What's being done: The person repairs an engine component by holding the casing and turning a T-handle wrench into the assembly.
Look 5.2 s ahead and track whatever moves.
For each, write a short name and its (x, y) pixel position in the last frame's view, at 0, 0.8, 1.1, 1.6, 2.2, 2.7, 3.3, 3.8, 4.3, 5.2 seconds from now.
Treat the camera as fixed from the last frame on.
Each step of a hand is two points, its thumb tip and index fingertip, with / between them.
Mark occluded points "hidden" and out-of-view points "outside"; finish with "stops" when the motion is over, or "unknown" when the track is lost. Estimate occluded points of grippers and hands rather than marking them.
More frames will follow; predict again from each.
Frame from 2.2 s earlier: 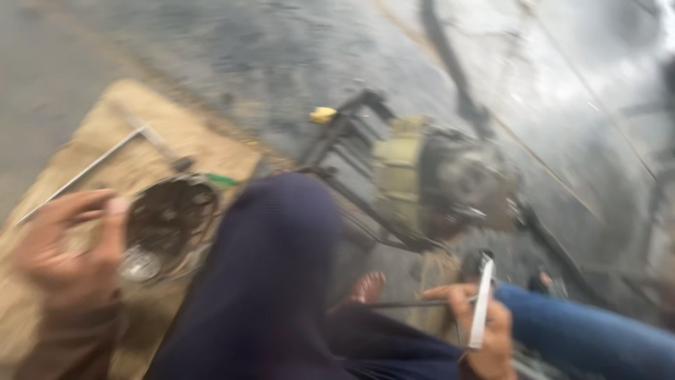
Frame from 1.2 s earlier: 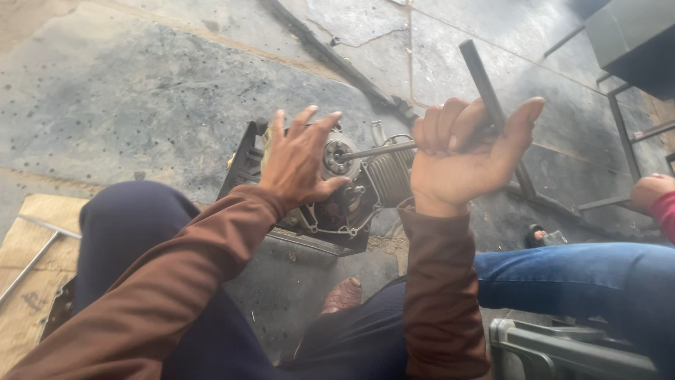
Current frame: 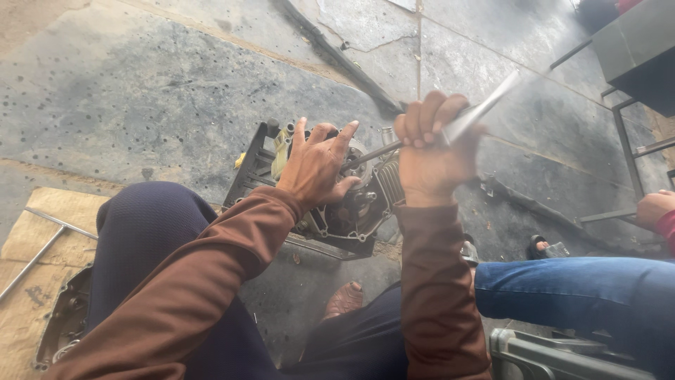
dark steel T-handle wrench: (399, 145) (400, 147) (394, 155) (384, 153) (399, 148) (462, 147) (433, 139) (421, 145) (438, 134) (415, 134)
right hand: (463, 106)/(440, 135) (474, 94)/(439, 141) (468, 137)/(430, 154) (445, 113)/(420, 134) (457, 93)/(435, 137) (588, 124)/(511, 164) (533, 96)/(479, 145) (505, 97)/(462, 152) (525, 96)/(488, 112) (489, 104)/(466, 110)

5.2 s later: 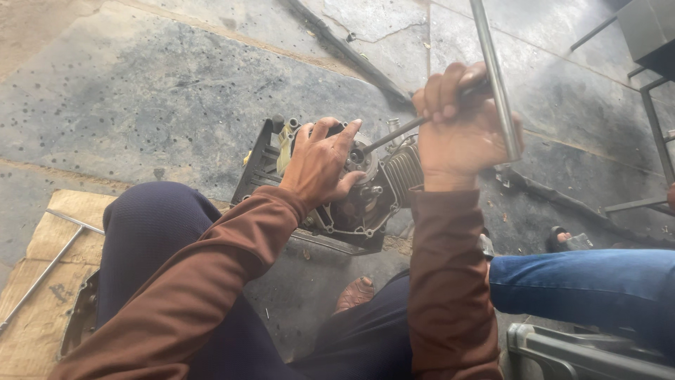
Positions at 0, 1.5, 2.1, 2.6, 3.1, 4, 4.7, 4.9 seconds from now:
dark steel T-handle wrench: (418, 122) (422, 113) (434, 117) (420, 116) (434, 124) (425, 121) (419, 90) (412, 88)
left hand: (362, 178)/(355, 119) (361, 177)/(355, 119) (361, 177)/(354, 119) (361, 178)/(354, 120) (361, 177)/(356, 119) (367, 179)/(364, 125) (376, 156)/(384, 145) (373, 150)/(388, 140)
right hand: (493, 88)/(470, 96) (509, 80)/(469, 78) (509, 50)/(481, 86) (541, 80)/(467, 81) (506, 52)/(503, 30) (474, 65)/(465, 84) (447, 83)/(434, 103) (450, 62)/(449, 59)

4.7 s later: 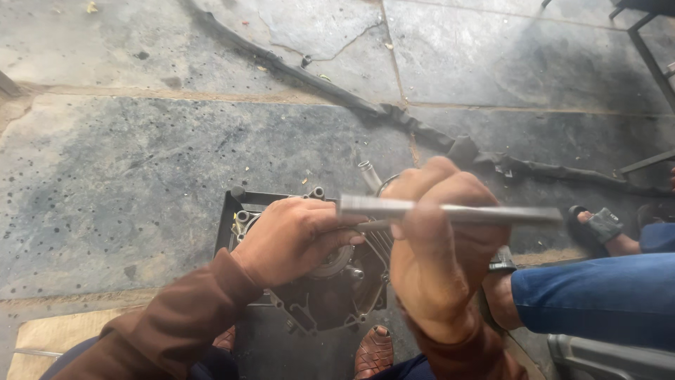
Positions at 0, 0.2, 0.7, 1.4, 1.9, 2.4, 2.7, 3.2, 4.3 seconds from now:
dark steel T-handle wrench: (385, 223) (375, 215) (399, 227) (429, 193) (425, 192) (417, 201) (421, 204) (432, 238) (370, 270)
left hand: (356, 243)/(363, 224) (350, 237)/(366, 220) (338, 231)/(357, 224) (349, 229)/(352, 217) (343, 227)/(352, 217) (318, 252)/(347, 189) (316, 262)/(336, 178) (318, 268)/(341, 226) (315, 260)/(322, 254)
right hand: (422, 225)/(410, 228) (423, 178)/(422, 163) (430, 187)/(437, 134) (468, 148)/(488, 151) (544, 189)/(443, 126) (471, 146)/(502, 153) (501, 163)/(532, 147) (615, 188)/(540, 190) (577, 329)/(491, 338)

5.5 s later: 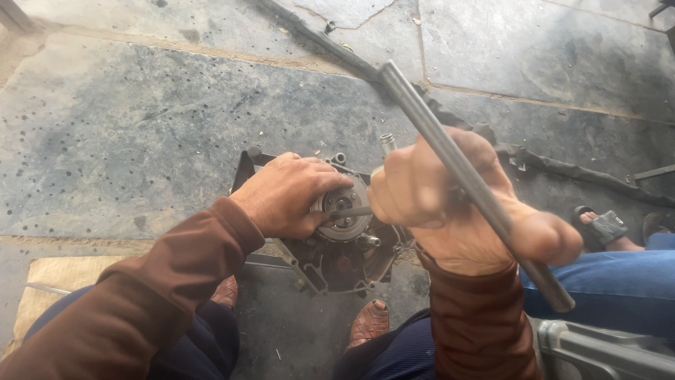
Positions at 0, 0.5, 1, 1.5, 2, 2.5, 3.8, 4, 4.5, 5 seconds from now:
dark steel T-handle wrench: (369, 211) (382, 207) (378, 215) (395, 208) (375, 201) (383, 203) (367, 212) (377, 204) (449, 198) (446, 176)
left hand: (330, 222)/(349, 186) (327, 219)/(348, 185) (328, 220)/(351, 187) (331, 221)/(350, 188) (329, 218)/(350, 186) (325, 217)/(347, 185) (313, 213)/(347, 184) stops
right hand: (566, 229)/(430, 192) (466, 176)/(451, 181) (569, 221)/(450, 227) (514, 243)/(447, 195) (538, 213)/(467, 205) (506, 155)/(450, 171) (570, 229)/(444, 176) (489, 235)/(470, 170) (629, 194)/(566, 152) (600, 143)/(565, 135)

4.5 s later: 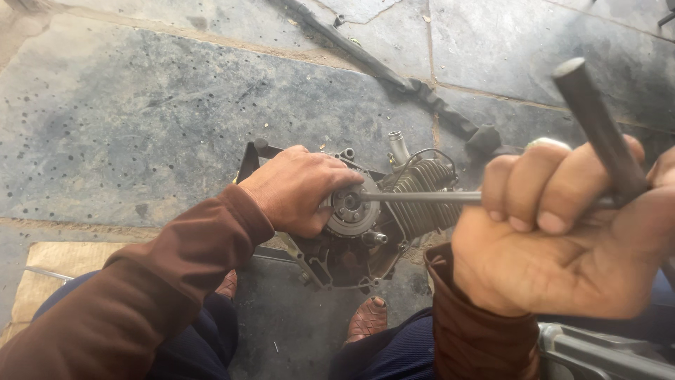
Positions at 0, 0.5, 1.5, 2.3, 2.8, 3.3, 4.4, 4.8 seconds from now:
dark steel T-handle wrench: (469, 197) (463, 175) (432, 164) (429, 170) (413, 180) (444, 161) (418, 168) (461, 170)
left hand: (320, 207)/(357, 180) (322, 207)/(359, 180) (319, 208)/(356, 182) (333, 217)/(359, 182) (331, 215)/(360, 181) (332, 213)/(360, 181) (335, 225)/(374, 164) (338, 224)/(371, 163)
right hand: (658, 200)/(595, 155) (626, 147)/(589, 138) (540, 132)/(510, 96) (566, 180)/(500, 110) (641, 175)/(489, 130) (527, 110)/(554, 123) (588, 176)/(505, 142) (550, 97)/(549, 134)

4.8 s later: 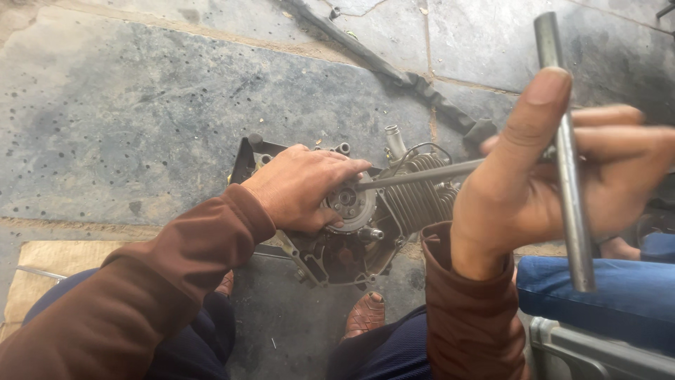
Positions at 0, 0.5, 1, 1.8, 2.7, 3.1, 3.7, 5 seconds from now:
dark steel T-handle wrench: (464, 169) (424, 168) (436, 169) (458, 175) (439, 185) (416, 200) (399, 184) (415, 197)
left hand: (337, 221)/(371, 159) (337, 220)/(368, 176) (338, 222)/(366, 177) (336, 222)/(367, 179) (323, 220)/(360, 205) (320, 221)/(351, 207) (321, 214)/(359, 195) (324, 221)/(358, 195)
right hand: (559, 95)/(555, 133) (633, 193)/(512, 159) (598, 134)/(517, 146) (617, 123)/(559, 163) (662, 109)/(556, 174) (647, 187)/(539, 215) (562, 145)/(477, 162) (600, 192)/(488, 196)

